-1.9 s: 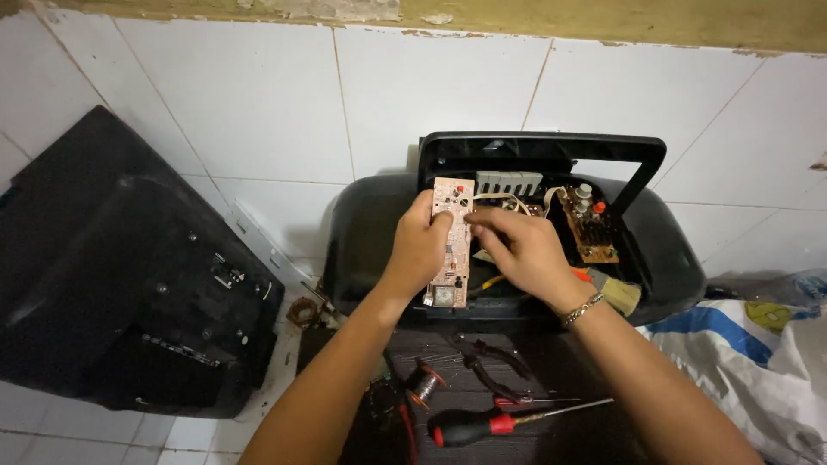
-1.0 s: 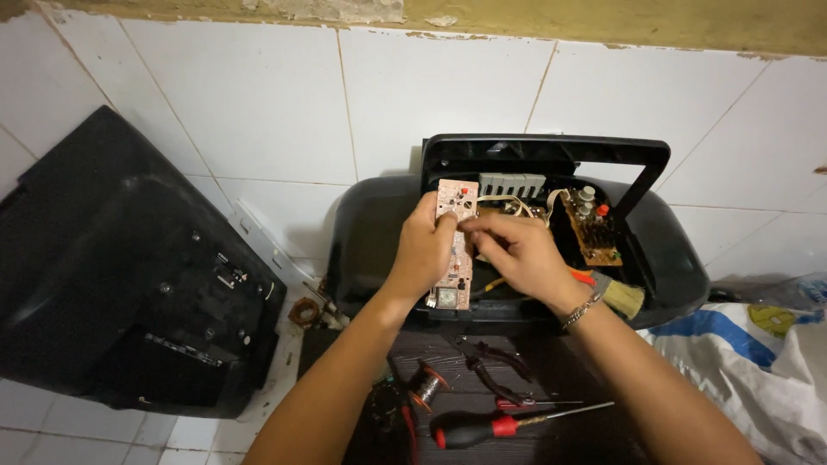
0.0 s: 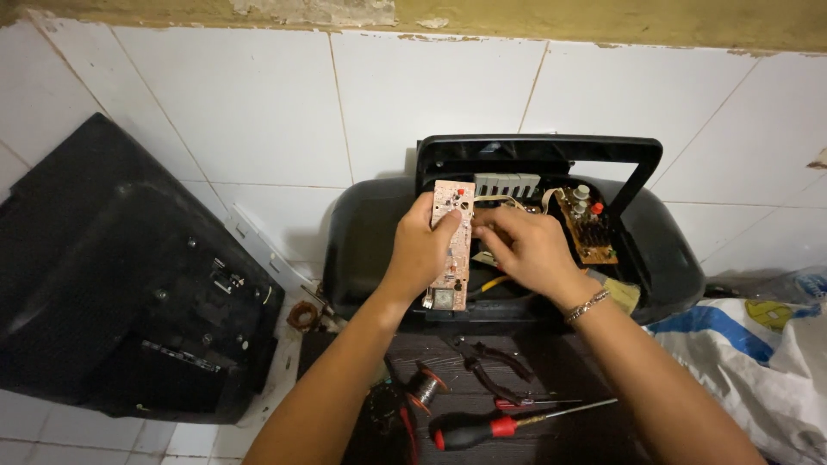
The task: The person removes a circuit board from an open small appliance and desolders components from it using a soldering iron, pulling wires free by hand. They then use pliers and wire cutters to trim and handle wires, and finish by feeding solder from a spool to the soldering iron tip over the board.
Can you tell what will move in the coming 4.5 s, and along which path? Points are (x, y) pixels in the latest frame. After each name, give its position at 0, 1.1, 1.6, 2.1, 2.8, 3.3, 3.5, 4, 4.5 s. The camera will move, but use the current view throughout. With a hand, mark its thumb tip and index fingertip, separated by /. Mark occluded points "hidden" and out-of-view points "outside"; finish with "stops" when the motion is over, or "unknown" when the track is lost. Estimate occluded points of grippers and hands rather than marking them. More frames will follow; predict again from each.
long tan circuit board: (451, 245) (452, 237) (455, 242) (458, 235) (461, 233) (460, 233) (462, 229) (462, 232) (465, 237)
red utility knife: (567, 276) (567, 276) (525, 267) (541, 237) (496, 235) (495, 234) (485, 250) (494, 243) (525, 227)
left hand: (458, 219)/(457, 206) (456, 245)/(443, 251) (458, 248)/(451, 256) (464, 251)/(455, 260) (462, 251)/(457, 256) (463, 251)/(457, 260) (466, 254)/(460, 256) (465, 253)/(458, 262) (467, 255)/(457, 264)
right hand: (483, 231)/(477, 226) (461, 289)/(454, 287) (510, 276)/(517, 252) (535, 257)/(521, 222) (514, 257)/(487, 230) (517, 254)/(489, 224) (509, 269)/(480, 243) (514, 256)/(484, 230) (517, 244)/(499, 204)

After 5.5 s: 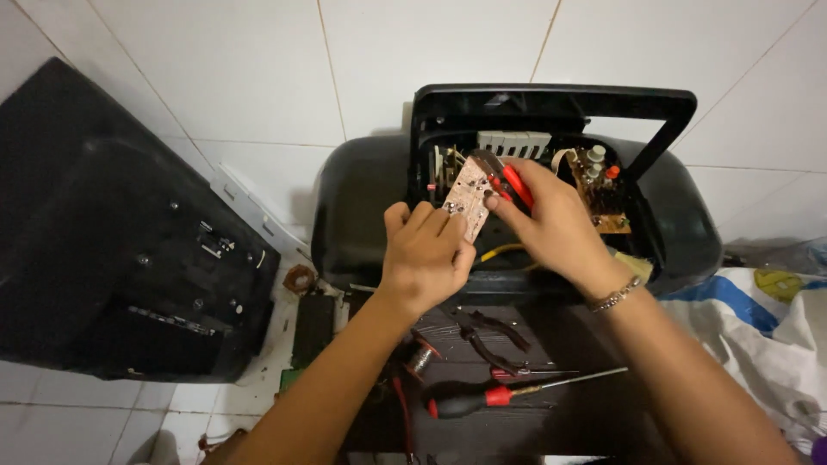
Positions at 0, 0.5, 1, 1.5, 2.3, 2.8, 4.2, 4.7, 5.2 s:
red utility knife: (517, 186) (535, 201) (551, 222) (565, 209) (565, 214) (564, 214) (559, 226) (560, 223) (550, 217)
right hand: (490, 205)/(498, 168) (518, 211)/(503, 188) (505, 228)/(493, 208) (517, 208)/(505, 185) (518, 216)/(501, 192) (517, 216)/(505, 194) (508, 231)/(490, 212) (509, 227)/(497, 205) (515, 224)/(508, 209)

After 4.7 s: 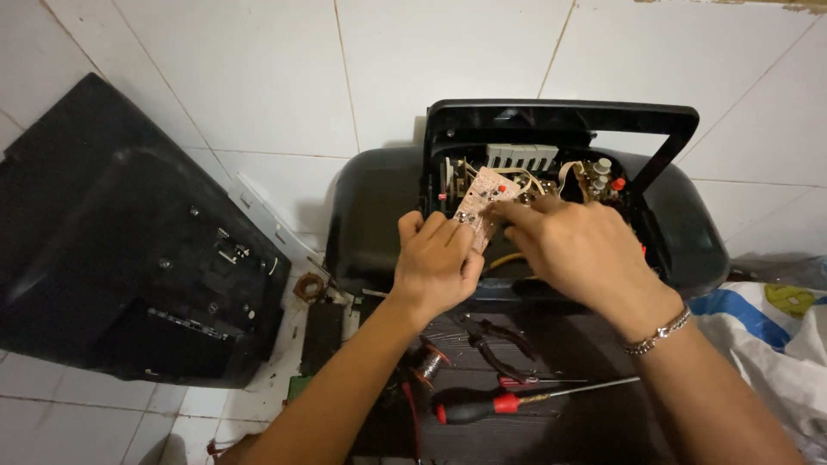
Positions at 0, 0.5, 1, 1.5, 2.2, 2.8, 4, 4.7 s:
red utility knife: (566, 232) (556, 227) (555, 227) (520, 238) (565, 230) (569, 233) (563, 239) (575, 215)
right hand: (517, 236)/(505, 215) (522, 233)/(516, 218) (524, 232)/(517, 226) (515, 250)/(509, 227) (529, 231)/(523, 216) (527, 234)/(515, 212) (512, 245)/(500, 228) (558, 227)/(580, 205)

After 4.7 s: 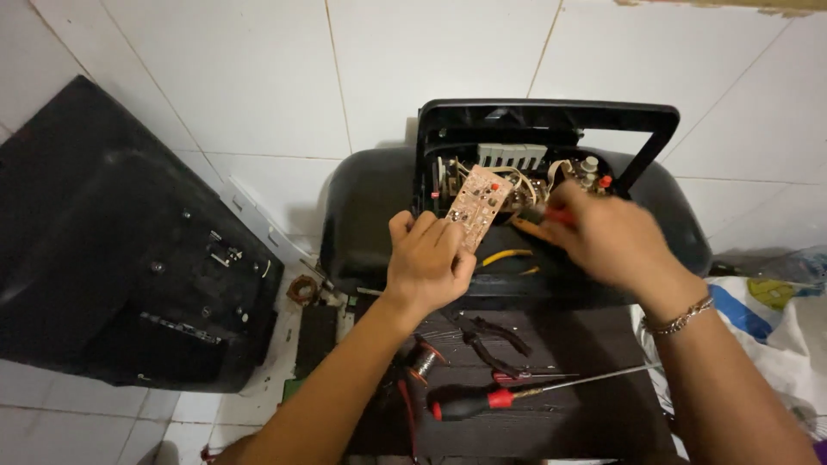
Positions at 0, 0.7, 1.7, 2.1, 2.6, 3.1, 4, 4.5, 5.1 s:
long tan circuit board: (470, 214) (474, 219) (465, 197) (443, 213) (429, 216) (423, 212) (412, 214) stops
red utility knife: (562, 217) (584, 276) stops
left hand: (456, 241)/(460, 240) (462, 240)/(466, 242) (480, 219)/(476, 217) (468, 233)/(458, 241) (451, 243)/(448, 248) (441, 240)/(439, 247) (429, 238)/(428, 245) stops
right hand: (547, 229)/(567, 207) (523, 204)/(527, 172) (524, 207)/(525, 203) (492, 240)/(504, 208) (465, 252)/(482, 209) (451, 259)/(473, 215) (454, 252)/(451, 219) (444, 251)/(441, 228) (445, 248)/(436, 228)

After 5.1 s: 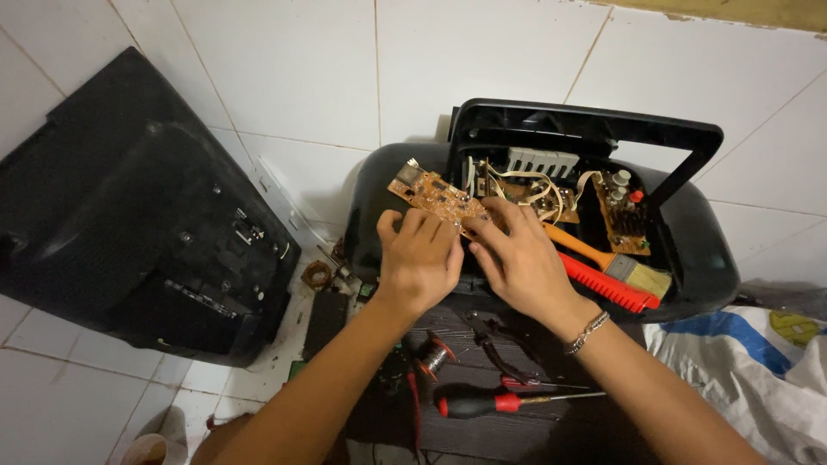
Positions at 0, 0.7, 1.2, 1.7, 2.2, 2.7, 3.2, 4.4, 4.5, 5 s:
long tan circuit board: (441, 199) (442, 199) (442, 204) (461, 214) stops
orange solder spool: (435, 355) (435, 355) (435, 355) (435, 355) (435, 355) (435, 355) (435, 355) (478, 400) (478, 354) (477, 265)
orange soldering iron: hidden hidden hidden hidden (542, 349) hidden hidden outside outside (535, 246)
left hand: (455, 229)/(452, 236) (452, 232)/(449, 242) (467, 235)/(449, 227) (349, 196)/(354, 196) (144, 211)/(157, 206) (379, 193)/(371, 184) (414, 292)/(397, 303) (460, 383)/(454, 341) (466, 342)/(455, 301) (499, 276)/(478, 235)
right hand: (473, 241)/(466, 220) (472, 241)/(466, 221) (474, 245)/(481, 202) (515, 262)/(522, 199) (575, 342)/(556, 346) (564, 378)/(546, 381) (695, 461)/(671, 445) outside outside (514, 262)/(512, 252)

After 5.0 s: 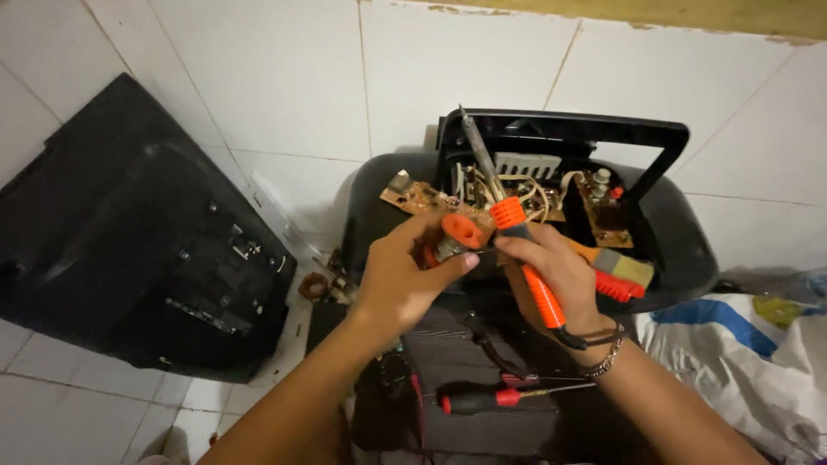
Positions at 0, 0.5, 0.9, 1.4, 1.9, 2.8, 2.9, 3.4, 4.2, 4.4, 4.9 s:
orange solder spool: (454, 239) (390, 183) (408, 205) (409, 206) (412, 208) (415, 209) (414, 209) (415, 210) (473, 331) (460, 337) (443, 334)
orange soldering iron: (516, 235) (571, 258) (563, 268) (555, 269) (552, 269) (548, 268) (547, 268) (548, 268) (595, 257) (585, 256) (569, 256)
left hand: (484, 266)/(463, 229) (421, 201)/(407, 181) (426, 226)/(411, 193) (427, 227)/(412, 193) (429, 226)/(414, 193) (435, 225)/(415, 196) (435, 225)/(416, 195) (436, 225)/(415, 195) (471, 345)/(478, 307) (460, 344)/(458, 319) (453, 241)/(457, 205)
right hand: (498, 252)/(495, 242) (583, 265)/(576, 239) (575, 266)/(561, 252) (563, 270)/(552, 253) (560, 270)/(550, 255) (543, 266)/(531, 257) (544, 266)/(533, 258) (554, 262)/(541, 254) (612, 262)/(601, 241) (603, 260)/(590, 240) (583, 259)/(573, 240)

